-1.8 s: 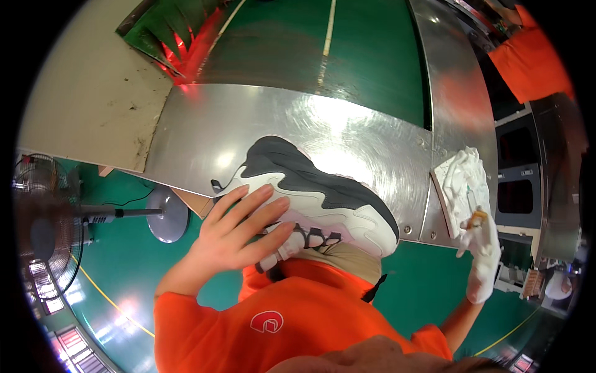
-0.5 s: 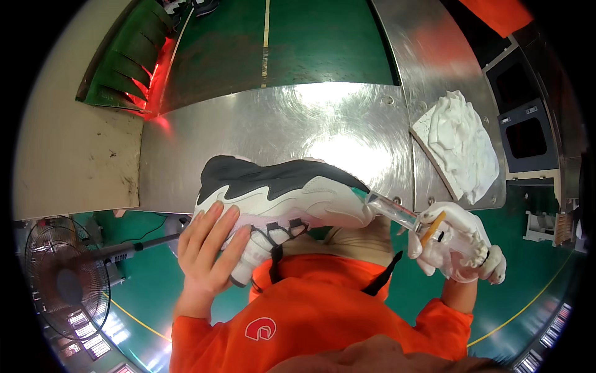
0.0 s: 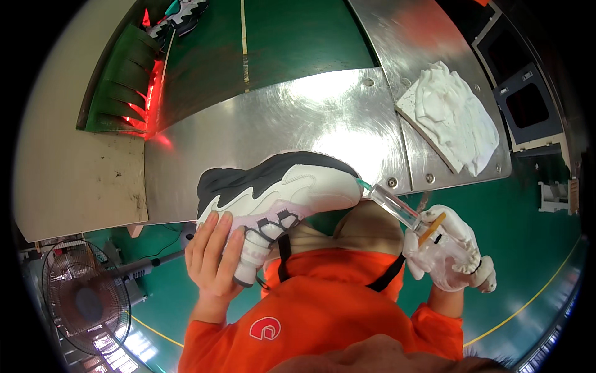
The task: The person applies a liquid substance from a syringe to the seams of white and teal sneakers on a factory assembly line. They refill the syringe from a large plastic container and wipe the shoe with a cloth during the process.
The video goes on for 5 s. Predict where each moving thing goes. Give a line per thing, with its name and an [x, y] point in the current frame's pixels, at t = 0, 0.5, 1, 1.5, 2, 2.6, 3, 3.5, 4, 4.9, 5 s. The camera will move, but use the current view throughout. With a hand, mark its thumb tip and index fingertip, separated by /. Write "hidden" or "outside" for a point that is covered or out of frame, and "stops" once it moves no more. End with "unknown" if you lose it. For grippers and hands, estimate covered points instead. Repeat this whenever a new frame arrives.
white, pink and black sneaker: [275, 200] [275, 198] [274, 194] [286, 171] [280, 156] [274, 155] [259, 154] [232, 147] [253, 145] [260, 141] [259, 142]
clear syringe with teal tip: [400, 209] [399, 219] [390, 220] [378, 200] [360, 191] [356, 197] [393, 153] [233, 86] [280, 97] [329, 121] [332, 122]
left hand: [258, 246]/[235, 228] [255, 244]/[240, 227] [250, 241]/[242, 222] [250, 217]/[234, 168] [236, 194]/[236, 134] [347, 152]/[346, 141] [294, 127]/[312, 79] [166, 111]/[180, 78] [174, 109]/[192, 95] [178, 103]/[199, 94] [178, 103]/[200, 95]
right hand: [463, 246]/[414, 213] [440, 289]/[406, 228] [418, 266]/[406, 224] [378, 308]/[378, 232] [362, 287]/[361, 218] [359, 283]/[353, 226] [445, 229]/[419, 179] [351, 139]/[281, 64] [328, 112]/[305, 93] [361, 151]/[349, 122] [363, 152]/[353, 122]

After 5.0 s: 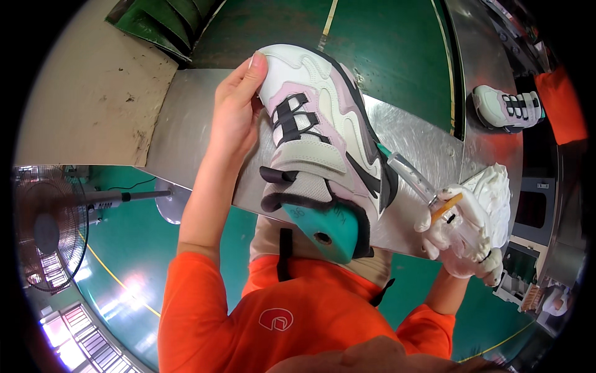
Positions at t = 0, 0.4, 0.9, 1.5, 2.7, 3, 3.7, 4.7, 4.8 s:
white, pink and black sneaker: [321, 145] [325, 138] outside outside stops
white, pink and black sneaker: [508, 109] [508, 109] [508, 109] [508, 109] [324, 219] [286, 216] [286, 207] [319, 220] [319, 221]
clear syringe with teal tip: [415, 180] [476, 183] [472, 233] [459, 225] [483, 243] [463, 247] [404, 233] [416, 253] [413, 253]
left hand: [258, 54]/[283, 57] [285, 50]/[295, 47] outside [485, 102]/[480, 74] [271, 198]/[281, 191] [268, 242]/[269, 241] [267, 245]/[275, 246] [266, 253]/[277, 247] [266, 253]/[277, 247]
right hand: [429, 224]/[432, 190] [473, 246]/[477, 202] [416, 243]/[458, 232] [404, 241]/[443, 227] [447, 299]/[476, 249] [455, 287]/[460, 249] [466, 288]/[437, 241] [443, 302]/[424, 259] [434, 296]/[420, 260]

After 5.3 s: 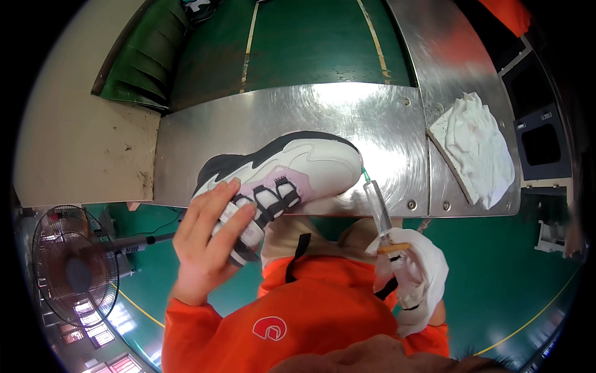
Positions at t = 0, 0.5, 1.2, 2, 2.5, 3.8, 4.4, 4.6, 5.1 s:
white, pink and black sneaker: [277, 185] [285, 155] [285, 152] [285, 155] [272, 184] [262, 162] [304, 206] [319, 195] [313, 193]
clear syringe with teal tip: [379, 210] [363, 192] [364, 190] [363, 198] [373, 87] [475, 174] [462, 164] [495, 148] [463, 127]
left hand: [250, 229]/[249, 206] [240, 187]/[245, 144] [243, 178]/[246, 135] [245, 184]/[247, 142] [246, 228]/[250, 218] [318, 126]/[315, 115] [304, 141]/[330, 74] [345, 131]/[367, 70] [333, 121]/[364, 61]
right hand: [384, 326]/[384, 235] [365, 292]/[360, 224] [361, 288]/[366, 218] [366, 288]/[364, 224] [374, 98]/[372, 71] [431, 226]/[465, 180] [486, 237]/[485, 201] [525, 270]/[539, 224] [509, 216]/[508, 158]

